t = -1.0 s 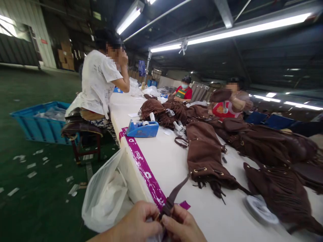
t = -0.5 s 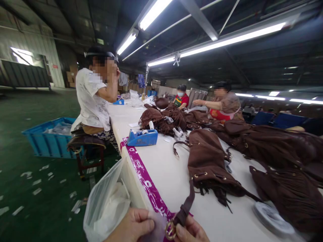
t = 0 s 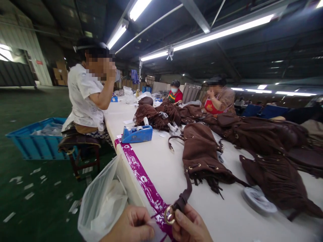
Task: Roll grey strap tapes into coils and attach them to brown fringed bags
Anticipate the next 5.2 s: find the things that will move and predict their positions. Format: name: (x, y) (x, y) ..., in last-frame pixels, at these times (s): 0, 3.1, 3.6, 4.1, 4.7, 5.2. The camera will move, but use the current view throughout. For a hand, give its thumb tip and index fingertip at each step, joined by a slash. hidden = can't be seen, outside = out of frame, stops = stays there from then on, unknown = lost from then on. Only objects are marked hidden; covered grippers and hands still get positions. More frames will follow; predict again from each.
brown strap with buckle: (182, 200) (181, 213) (192, 211) (193, 196) (192, 189) (202, 215)
translucent strap sleeve: (157, 230) (177, 227) (186, 213) (194, 203) (192, 188) (202, 215)
left hand: (156, 237)/(148, 234) (178, 206)/(179, 213) (193, 203)/(189, 196) (189, 180)/(193, 190) (188, 167)/(189, 172) (195, 171)/(190, 170)

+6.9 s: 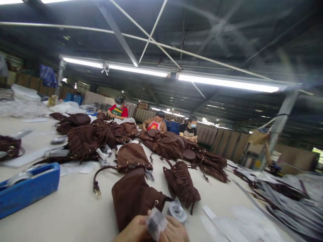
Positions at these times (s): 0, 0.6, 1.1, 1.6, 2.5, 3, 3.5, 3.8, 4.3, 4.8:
brown fringed bucket bag: (135, 198) (133, 205) (133, 193) stops
brown strap with buckle: (155, 224) (152, 238) (133, 193) (138, 205) (147, 229) (147, 230) (147, 228) (147, 231) (148, 230) (148, 233)
translucent strap sleeve: (155, 224) (152, 238) (133, 193) (138, 205) (147, 229) (147, 230) (147, 228) (147, 231) (148, 230) (148, 233)
white and tan paper strip: hidden hidden hidden hidden hidden hidden outside outside (188, 241) outside
left hand: (161, 232)/(153, 238) (152, 230)/outside (133, 191)/(130, 197) unknown
right hand: (158, 231)/(150, 230) outside/(144, 236) outside/(202, 236) outside outside outside outside outside outside outside

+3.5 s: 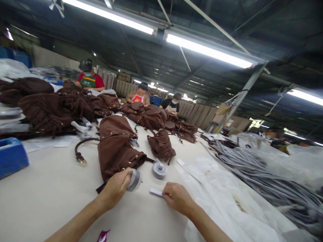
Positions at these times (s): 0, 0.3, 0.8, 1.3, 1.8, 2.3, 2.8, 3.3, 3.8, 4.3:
brown fringed bucket bag: (117, 157) (117, 157) (117, 157) (117, 157) (117, 158) (119, 164) (119, 175) stops
brown strap with buckle: (134, 179) (134, 181) (134, 180) (135, 182) (138, 187) (150, 204) (166, 204) (156, 192) (161, 200) (160, 200)
translucent strap sleeve: (134, 179) (134, 181) (134, 180) (135, 182) (138, 187) (150, 204) (166, 204) (156, 192) (161, 200) (160, 200)
white and tan paper strip: (157, 194) (159, 193) (159, 193) (157, 191) (161, 182) (159, 193) (182, 187) (183, 199) (175, 217) (168, 203)
white and tan paper strip: (156, 191) (157, 190) (165, 180) (170, 180) stops
left hand: (131, 173)/(131, 181) (131, 174)/(131, 181) (131, 175)/(131, 182) (132, 175)/(132, 182) (130, 184)/(135, 187) (143, 198)/(148, 200) (166, 211)/(169, 212) (160, 186)/(156, 193) (165, 198)/(156, 201) (163, 200)/(156, 202)
right hand: (166, 194)/(165, 200) (166, 191)/(164, 194) (169, 181)/(169, 184) (169, 197)/(165, 199) (159, 179)/(157, 185) (153, 197)/(150, 187) (171, 209)/(161, 187) (175, 198)/(175, 217) (162, 199)/(161, 213) (161, 200)/(169, 201)

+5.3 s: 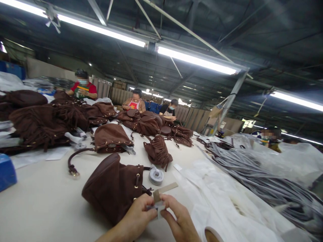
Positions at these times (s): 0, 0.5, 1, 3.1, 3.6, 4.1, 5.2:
white and tan paper strip: (157, 200) (158, 203) (157, 213) hidden hidden (160, 206) (160, 209)
left hand: (158, 214)/(161, 213) (153, 214)/(156, 218) (154, 211)/(154, 216) unknown
right hand: (164, 212)/(161, 214) (157, 209)/(158, 200) (160, 210)/(155, 216) outside outside (170, 226)/(172, 240) (162, 216)/(165, 214)

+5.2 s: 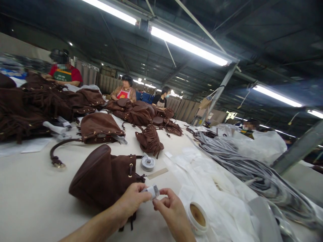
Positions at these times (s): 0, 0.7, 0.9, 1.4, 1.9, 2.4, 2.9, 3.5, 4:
white and tan paper strip: (151, 192) (150, 189) (149, 188) (150, 190) (151, 193) (152, 195) (154, 198) (154, 198) (153, 196)
left hand: (151, 196)/(149, 196) (151, 194)/(152, 192) (150, 193)/(149, 193) (149, 192)/(148, 194) (149, 198)/(148, 199) (152, 203)/(152, 207) (152, 210)/(151, 213) (149, 209)/(154, 211) (150, 207)/(154, 195)
right hand: (153, 199)/(156, 196) (152, 197)/(159, 191) (155, 197)/(159, 193) (158, 208)/(149, 203) (155, 195)/(154, 210) (157, 196)/(155, 204) (159, 198)/(155, 207) (161, 201)/(159, 211) (158, 197)/(154, 208)

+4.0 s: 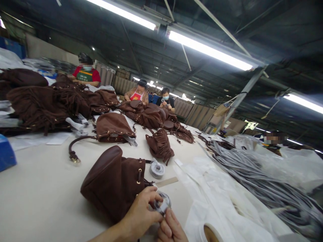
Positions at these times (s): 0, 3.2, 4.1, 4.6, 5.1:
brown fringed bucket bag: (114, 182) (132, 172) (134, 169) (133, 169) (132, 147)
brown strap with buckle: (162, 203) hidden (149, 207) (149, 207) hidden
translucent strap sleeve: (162, 203) hidden (149, 207) (149, 207) hidden
left hand: (159, 219)/(164, 206) (123, 183)/(124, 181) (132, 191)/(123, 184) (127, 196)/(123, 186) unknown
right hand: (169, 209)/(163, 221) (140, 197)/(146, 172) (161, 160)/(158, 161) (148, 175)/(143, 179) (147, 139)/(139, 136)

